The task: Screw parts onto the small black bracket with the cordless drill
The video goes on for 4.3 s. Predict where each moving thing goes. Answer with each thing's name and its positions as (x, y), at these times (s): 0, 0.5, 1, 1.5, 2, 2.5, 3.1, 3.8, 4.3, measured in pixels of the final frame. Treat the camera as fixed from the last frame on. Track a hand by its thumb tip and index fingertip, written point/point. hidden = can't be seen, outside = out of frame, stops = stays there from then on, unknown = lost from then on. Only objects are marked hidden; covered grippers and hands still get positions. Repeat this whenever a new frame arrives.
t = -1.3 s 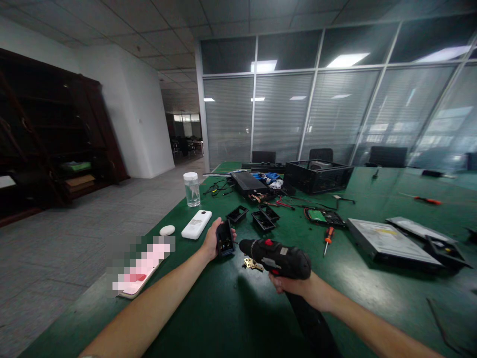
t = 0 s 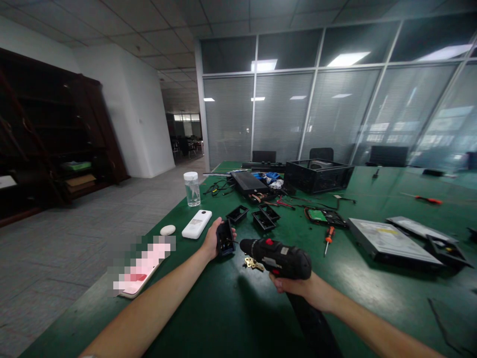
right hand: (277, 283)/(276, 283) (277, 282)/(277, 285) (277, 282)/(277, 285) (278, 282)/(276, 285) (277, 282)/(277, 285) (276, 281)/(278, 285) (276, 282)/(278, 285) (279, 291)/(267, 276) (278, 290)/(272, 283)

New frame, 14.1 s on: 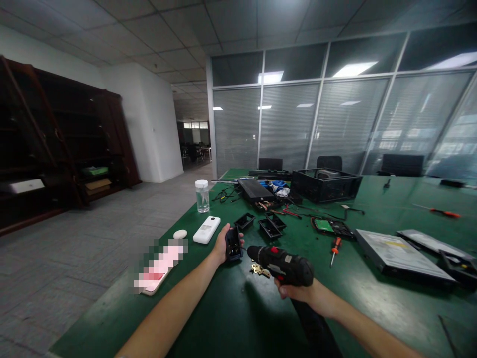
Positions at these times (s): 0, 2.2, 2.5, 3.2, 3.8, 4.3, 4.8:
right hand: (283, 291)/(279, 287) (289, 295)/(283, 289) (291, 294)/(281, 282) (294, 296)/(284, 285) (293, 295)/(284, 285) stops

